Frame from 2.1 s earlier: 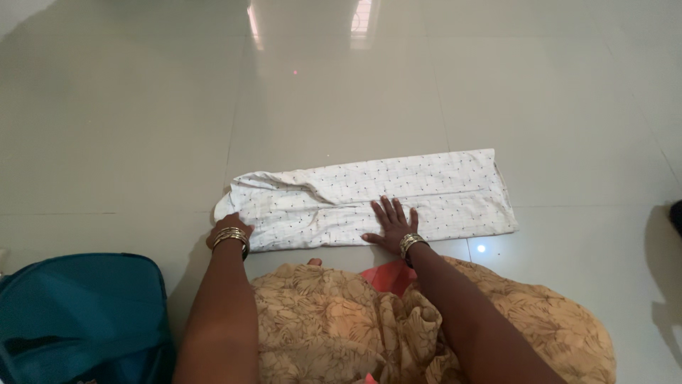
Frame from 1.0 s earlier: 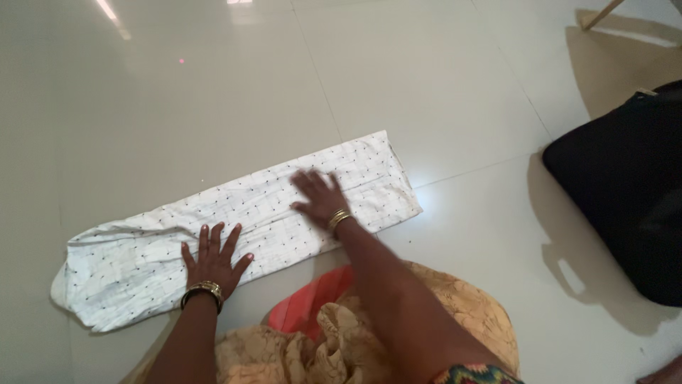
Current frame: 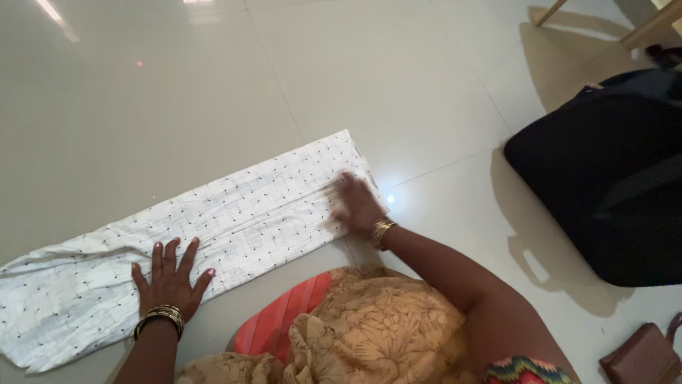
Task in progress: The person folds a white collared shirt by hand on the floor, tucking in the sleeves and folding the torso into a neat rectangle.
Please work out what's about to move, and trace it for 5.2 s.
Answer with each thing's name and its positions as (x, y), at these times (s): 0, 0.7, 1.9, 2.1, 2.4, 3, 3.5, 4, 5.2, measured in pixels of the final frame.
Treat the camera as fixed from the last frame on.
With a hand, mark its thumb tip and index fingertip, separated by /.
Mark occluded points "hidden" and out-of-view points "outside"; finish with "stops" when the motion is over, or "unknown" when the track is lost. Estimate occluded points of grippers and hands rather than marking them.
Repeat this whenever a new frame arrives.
white patterned collared shirt: (202, 243) (205, 238) (206, 239) (205, 239) (213, 238) (221, 241) (231, 241) (222, 241) (207, 245)
left hand: (211, 272)/(193, 241) (209, 272)/(189, 241) (210, 270)/(191, 240) (210, 270)/(192, 240) (214, 269)/(194, 238) (205, 246)/(174, 224) (162, 242)/(152, 229) (72, 243)/(73, 232) (225, 254)/(196, 213)
right hand: (334, 215)/(338, 181) (348, 182)/(362, 149) (357, 177)/(350, 147) (356, 176)/(351, 148) (359, 176)/(354, 149) (234, 242)/(232, 209) (215, 244)/(212, 211) (214, 245)/(212, 212) (209, 242)/(211, 207)

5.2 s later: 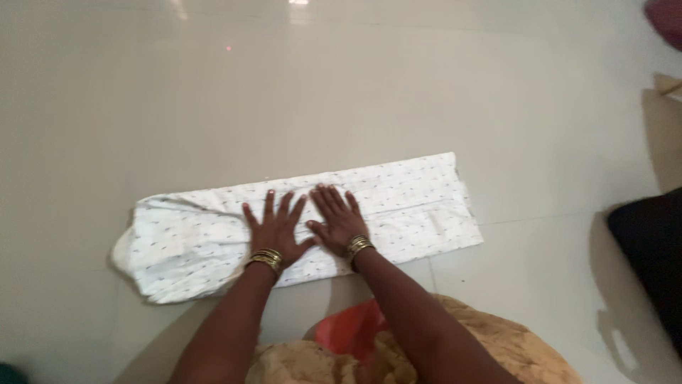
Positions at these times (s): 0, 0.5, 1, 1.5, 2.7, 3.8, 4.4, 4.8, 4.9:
white patterned collared shirt: (304, 226) (290, 233) (322, 229) (322, 229) (321, 228) (317, 224) (305, 221) (301, 225) (300, 224)
left hand: (319, 239)/(301, 194) (319, 243)/(299, 199) (324, 243)/(305, 201) (132, 239)/(101, 246) (146, 241)/(126, 235) (180, 245)/(173, 242) (316, 244)/(297, 209) stops
right hand: (307, 224)/(312, 192) (390, 189)/(404, 161) (341, 222)/(356, 190) (325, 236)/(335, 204) (325, 236)/(333, 204) (321, 234)/(330, 202) (323, 230)/(329, 198) (388, 204)/(400, 176) (388, 203)/(400, 175)

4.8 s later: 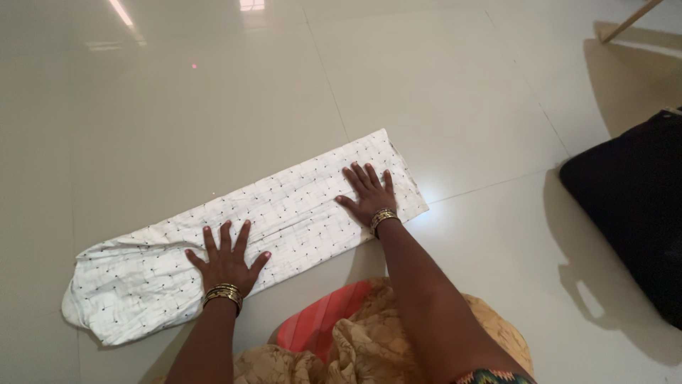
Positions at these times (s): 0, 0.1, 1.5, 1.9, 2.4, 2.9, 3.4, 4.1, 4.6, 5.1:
white patterned collared shirt: (250, 237) (249, 236) (247, 241) (260, 233) (249, 242) (258, 244) (257, 243) (236, 246) (144, 299) (206, 248)
left hand: (268, 255)/(245, 224) (269, 255)/(245, 224) (265, 258)/(245, 226) (134, 252)/(124, 235) (57, 260)/(59, 257) (37, 252)/(41, 254) (32, 249)/(35, 250) outside outside outside
right hand: (336, 200)/(346, 170) (335, 200)/(346, 170) (377, 191)/(408, 172) (397, 194)/(423, 183) (387, 187)/(414, 184) (382, 186)/(406, 199) (383, 182)/(400, 181) (297, 152)/(313, 128) (105, 216)/(127, 195) (288, 232)/(299, 214)

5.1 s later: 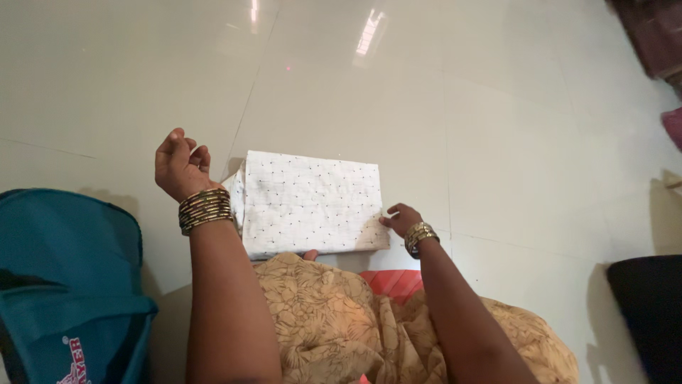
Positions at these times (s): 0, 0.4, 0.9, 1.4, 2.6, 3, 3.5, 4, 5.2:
white patterned collared shirt: (309, 205) (312, 194) (323, 184) (361, 159) (377, 176) (374, 181) (372, 184) (368, 196) (375, 178)
left hand: (176, 131)/(179, 133) (182, 126)/(186, 130) (190, 123)/(194, 127) (268, 142)/(266, 143) (333, 205)/(333, 196) (320, 214)/(323, 207) (318, 206)/(315, 203) (311, 212)/(304, 208) (378, 266)/(389, 216)
right hand: (379, 220)/(390, 212) (387, 206)/(405, 191) (335, 222)/(365, 189) (368, 245)/(368, 215) (413, 215)/(410, 205) (399, 229)/(400, 217) (407, 222)/(407, 217) (391, 252)/(389, 243) (390, 147)/(409, 136)

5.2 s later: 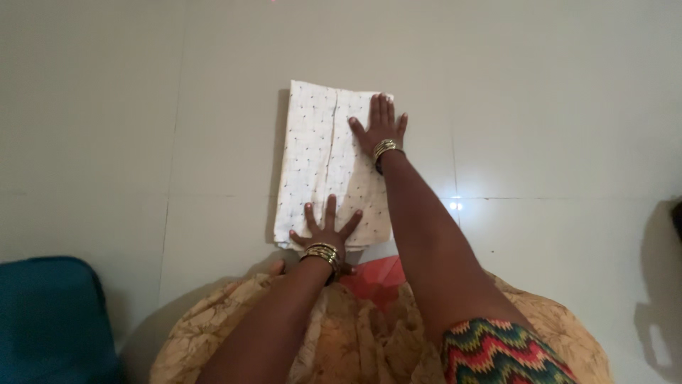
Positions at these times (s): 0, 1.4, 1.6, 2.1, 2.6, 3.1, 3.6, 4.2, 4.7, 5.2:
white patterned collared shirt: (335, 169) (339, 179) (347, 182) (342, 183) (346, 183) (391, 169) (369, 121) (320, 181) (362, 150) (355, 159)
left hand: (354, 278)/(361, 211) (367, 284)/(366, 227) (344, 221)/(335, 199) (310, 193)/(283, 183) (307, 187)/(282, 180) (299, 176)/(272, 172) (245, 155)/(263, 171) (296, 201)/(273, 174) (304, 186)/(293, 193) (330, 217)/(318, 216)
right hand: (350, 120)/(375, 96) (350, 179)/(356, 153) (407, 168)/(420, 160) (376, 193)/(388, 194) (377, 182)/(374, 178) (426, 155)/(419, 155) (403, 193)/(386, 163) (367, 239)/(364, 218) (392, 193)/(409, 170) (396, 202)/(409, 194)

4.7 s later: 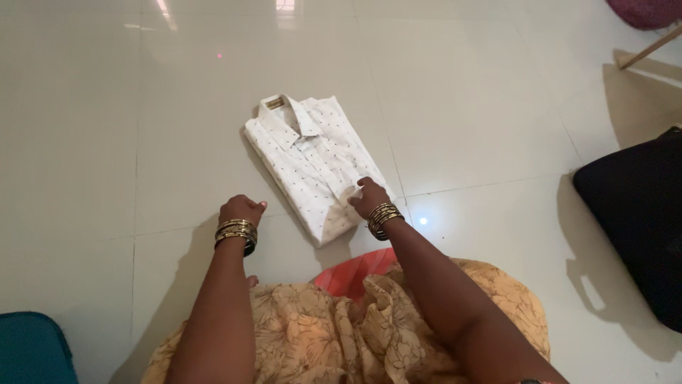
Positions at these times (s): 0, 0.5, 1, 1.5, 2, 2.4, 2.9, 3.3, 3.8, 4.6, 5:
white patterned collared shirt: (318, 167) (312, 176) (313, 178) (313, 189) (317, 194) (319, 196) (313, 199) (311, 201) (316, 198) (312, 194) (304, 205)
left hand: (268, 205)/(258, 213) (295, 231)/(284, 232) (293, 222)/(283, 222) (290, 242)/(277, 237) (292, 256)/(278, 253) (289, 263)/(272, 251) (289, 263)/(270, 252) (291, 256)/(268, 262) (292, 247)/(270, 249) (301, 239)/(269, 218) (309, 258)/(271, 224)
right hand: (349, 203)/(362, 182) (354, 210)/(365, 202) (359, 205)/(368, 194) (355, 182)/(353, 189) (352, 139)/(350, 147) (358, 144)/(362, 142) (286, 146)/(268, 146) (280, 154)/(263, 130) (304, 244)/(305, 205) (322, 268)/(318, 234) (305, 258)/(299, 232)

